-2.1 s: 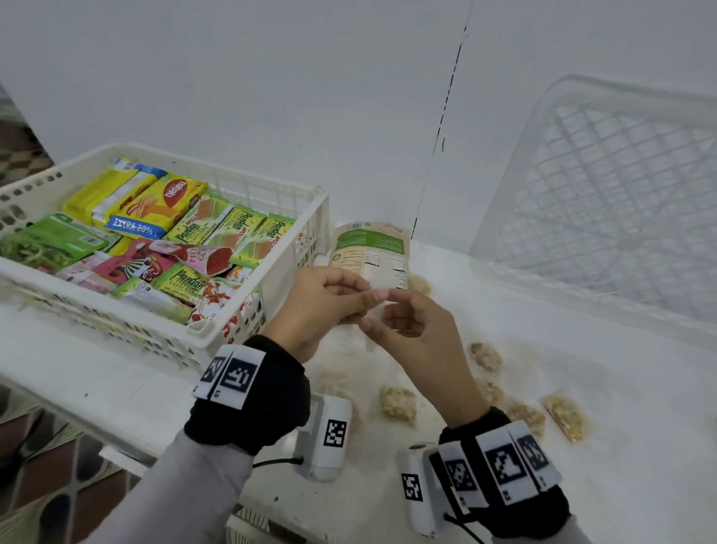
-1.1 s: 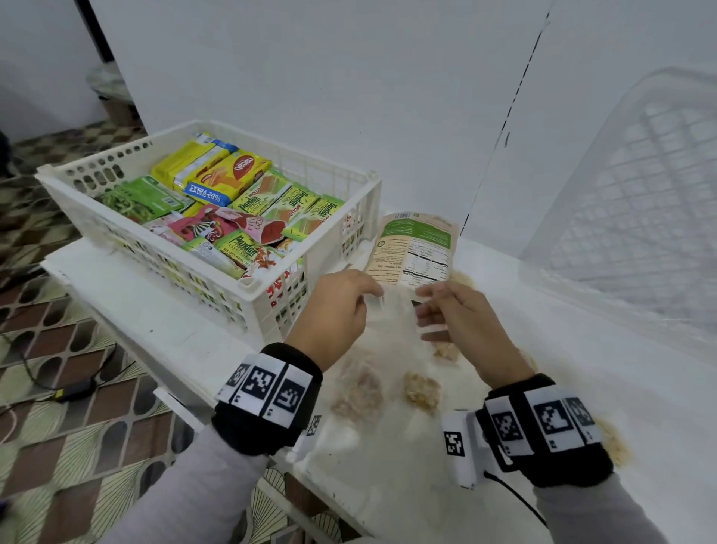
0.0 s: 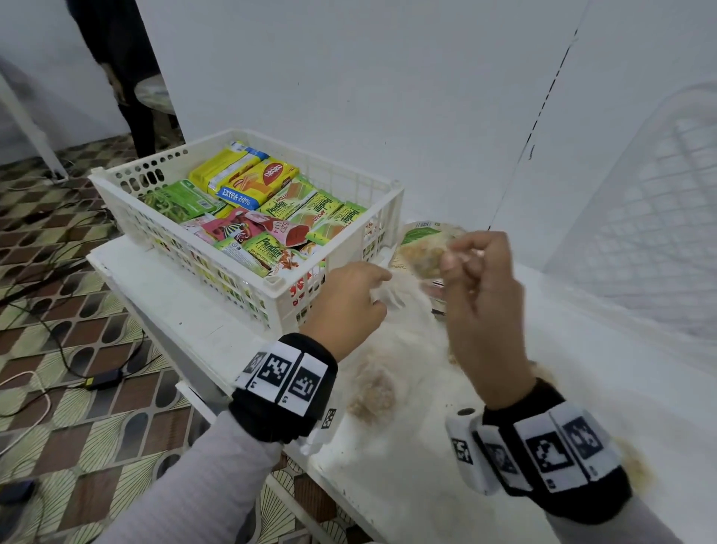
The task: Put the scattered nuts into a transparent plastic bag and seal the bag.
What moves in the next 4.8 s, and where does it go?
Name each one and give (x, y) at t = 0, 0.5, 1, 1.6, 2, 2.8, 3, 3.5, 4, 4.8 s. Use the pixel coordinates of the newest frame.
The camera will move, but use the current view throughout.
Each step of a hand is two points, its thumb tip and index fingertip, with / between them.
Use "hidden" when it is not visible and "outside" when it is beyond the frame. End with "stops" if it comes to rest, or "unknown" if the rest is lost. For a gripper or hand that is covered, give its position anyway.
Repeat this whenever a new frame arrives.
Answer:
clear zip bag: (403, 308) (400, 321) (432, 315) (456, 324) (439, 323) (437, 303) (437, 302) (430, 300) (422, 307) (435, 315)
small wrapped nut cluster: (541, 374) (541, 374) (541, 374) (521, 308) (446, 304) hidden hidden hidden hidden hidden
small wrapped nut cluster: (480, 291) (480, 291) (480, 291) (480, 291) (480, 291) (480, 291) (473, 291) (453, 290) (427, 289) hidden
left hand: (375, 298)/(388, 275) (398, 309)/(419, 287) (405, 302)/(425, 276) (435, 296)/(449, 279) (422, 304)/(451, 288) (411, 297)/(424, 272) (412, 297)/(425, 273) (406, 291)/(422, 272) (406, 293)/(425, 278) (417, 295)/(429, 273)
right hand: (449, 251)/(451, 250) (421, 310)/(409, 300) (498, 338)/(492, 313) (526, 305)/(526, 293) (464, 304)/(449, 295) (488, 285)/(476, 271) (470, 286)/(466, 282) (494, 290)/(490, 281) (440, 293)/(434, 275) (502, 330)/(493, 305)

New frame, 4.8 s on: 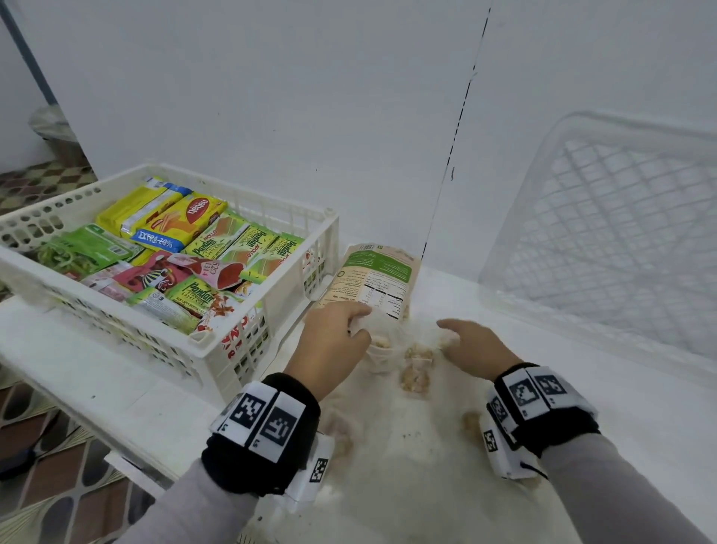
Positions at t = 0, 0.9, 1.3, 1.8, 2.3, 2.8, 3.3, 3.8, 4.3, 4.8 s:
clear zip bag: (381, 345) (383, 351) (390, 369) (397, 373) (404, 366) (402, 366) (391, 371) (391, 371) (405, 364) (395, 364)
small wrapped nut cluster: hidden (394, 316) (395, 337) hidden hidden hidden hidden hidden hidden hidden
small wrapped nut cluster: (573, 460) (573, 460) (573, 460) (570, 461) (566, 462) (537, 401) (397, 348) hidden hidden hidden
left hand: (361, 327)/(371, 302) (371, 326)/(388, 325) (388, 332)/(406, 334) (389, 328)/(396, 314) (392, 337)/(399, 317) (382, 337)/(398, 322) (377, 339)/(396, 322) (386, 330)/(399, 322) (401, 355)/(411, 335) (388, 337)/(397, 318)
right hand: (448, 347)/(437, 322) (411, 323)/(412, 321) (397, 343)/(389, 336) (398, 347)/(395, 350) (545, 471)/(533, 407) (524, 398)/(527, 391) (402, 349)/(399, 345) (405, 354)/(404, 357) (406, 382)/(389, 368) (509, 467)/(510, 437)

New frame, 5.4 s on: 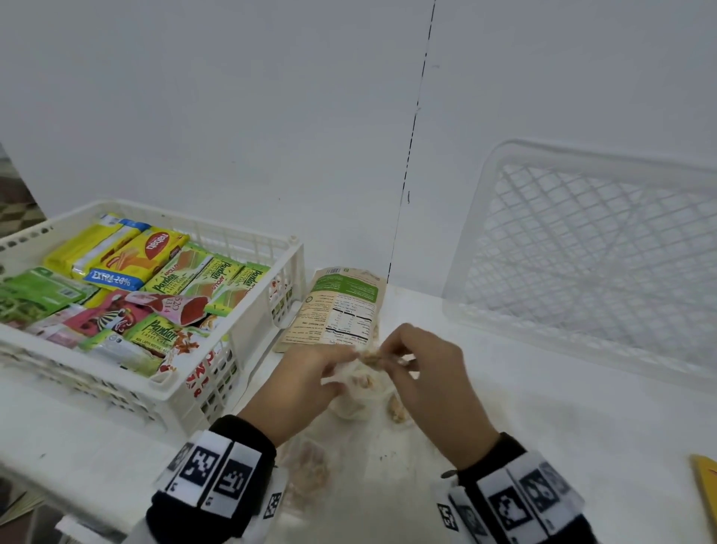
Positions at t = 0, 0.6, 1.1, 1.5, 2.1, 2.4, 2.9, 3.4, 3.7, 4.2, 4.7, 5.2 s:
clear zip bag: (358, 389) (336, 380) (349, 384) (337, 381) (337, 391) (331, 390) (314, 362) (305, 362) (303, 365) (308, 369) (307, 371) (311, 376)
left hand: (342, 385)/(357, 358) (336, 351)/(346, 354) (338, 330)/(343, 330) (352, 326)/(342, 286) (345, 335)/(365, 353) (343, 342)/(356, 344) (307, 316)/(324, 320) (266, 298)/(290, 317) (259, 305)/(273, 315) (255, 312)/(266, 320) (259, 307)/(272, 314) (284, 324)/(299, 318)
right hand: (378, 358)/(384, 358) (344, 386)/(338, 334) (351, 364)/(351, 349) (347, 326)/(360, 339) (326, 310)/(304, 319) (325, 315)/(314, 303) (332, 325)/(336, 315) (352, 307)/(344, 317) (344, 311)/(340, 321) (336, 316)/(335, 321) (319, 322)/(314, 323) (308, 328)/(304, 323)

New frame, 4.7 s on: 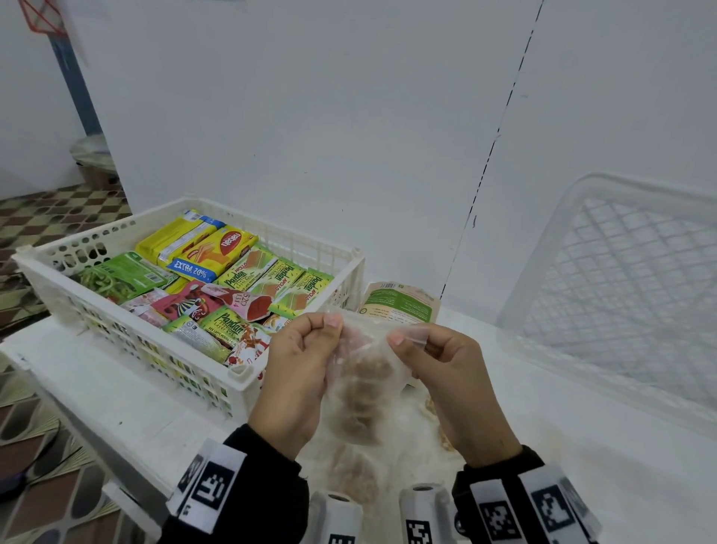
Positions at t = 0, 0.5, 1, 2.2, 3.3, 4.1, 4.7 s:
clear zip bag: (365, 384) (368, 388) (357, 381) (366, 369) (410, 490) stops
brown and green paper pouch: (397, 312) (397, 312) (397, 312) (397, 312) (397, 312) (400, 323) (427, 293)
left hand: (337, 315)/(349, 324) (360, 335)/(370, 331) (331, 318)/(335, 324) (335, 315)/(331, 323) (387, 411)/(379, 380) (366, 343)/(350, 324) (391, 298)/(396, 295)
right hand: (393, 338)/(388, 339) (382, 342)/(375, 337) (374, 335)/(371, 347) (393, 358)/(384, 338) (467, 460)/(469, 444) (406, 375)/(407, 343) (443, 281)/(452, 315)

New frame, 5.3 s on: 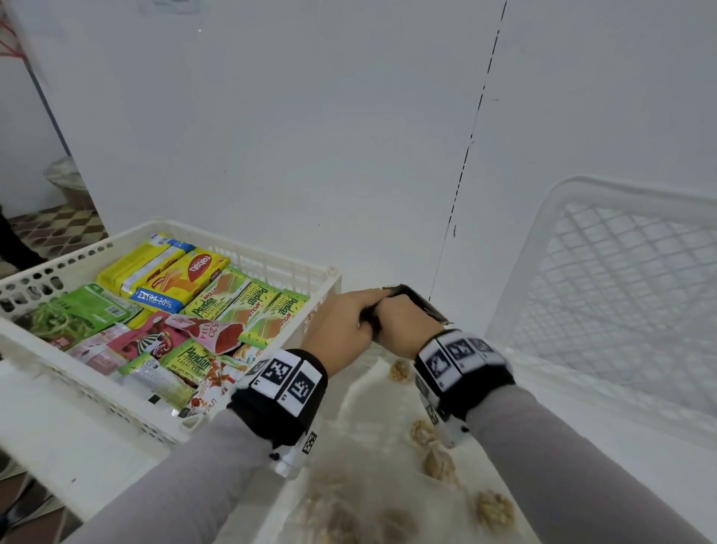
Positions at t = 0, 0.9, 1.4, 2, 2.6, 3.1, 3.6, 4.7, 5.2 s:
clear zip bag: hidden (381, 386) (414, 399) (431, 396) (451, 424) (453, 423) (437, 390) (393, 396) (369, 409)
brown and green paper pouch: (406, 305) (376, 333) (384, 362) stops
small wrapped nut cluster: (494, 509) (494, 509) (494, 509) (494, 509) (494, 509) (494, 509) (493, 509) (387, 392) (369, 393)
left hand: (361, 322)/(396, 288) (328, 357)/(336, 353) (371, 350)/(383, 379) (375, 369)/(375, 341) (451, 410)/(456, 409) (413, 400)/(435, 381) (410, 408)/(421, 360) (370, 389)/(374, 357) (350, 383)/(349, 356)
right hand: (371, 318)/(366, 320) (429, 381)/(422, 375) (468, 404)/(464, 378) (486, 406)/(486, 397) (468, 401)/(474, 409) (473, 419)/(485, 424) (491, 511)/(475, 473) (424, 380)/(421, 365) (420, 431)/(422, 419)

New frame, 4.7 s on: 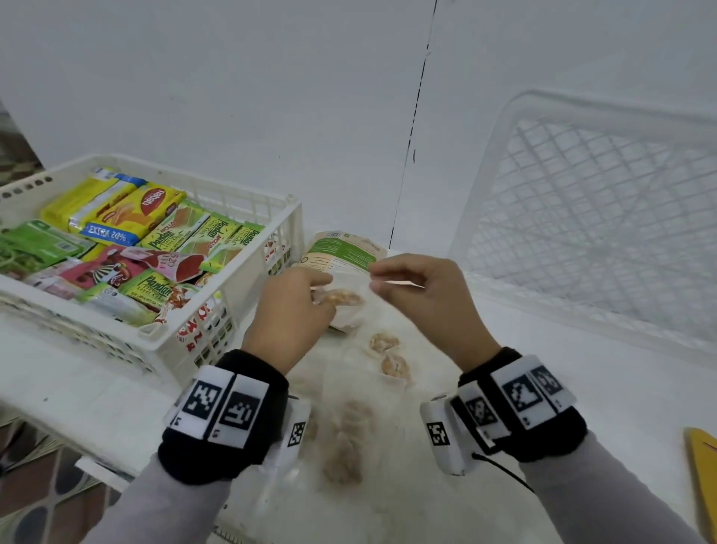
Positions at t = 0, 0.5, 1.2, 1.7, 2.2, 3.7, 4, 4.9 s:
clear zip bag: (345, 301) (324, 314) (330, 322) (367, 331) (371, 328) (317, 320) (308, 328) (301, 332)
small wrapped nut cluster: (339, 297) (321, 296) hidden hidden hidden hidden hidden hidden
small wrapped nut cluster: (383, 343) (384, 346) (330, 306) hidden hidden hidden hidden hidden
left hand: (325, 298)/(330, 271) (304, 291)/(305, 269) (337, 315)/(360, 314) (368, 330)/(376, 323) (352, 318)/(362, 292) (291, 315)/(307, 289) (279, 327)/(295, 298) (268, 331)/(291, 303)
right hand: (372, 282)/(369, 268) (379, 342)/(381, 333) (336, 311)/(341, 312) (364, 323)/(370, 319) (391, 374)/(389, 344) (363, 274)/(360, 274) (338, 311)/(345, 308) (379, 288)/(376, 280)

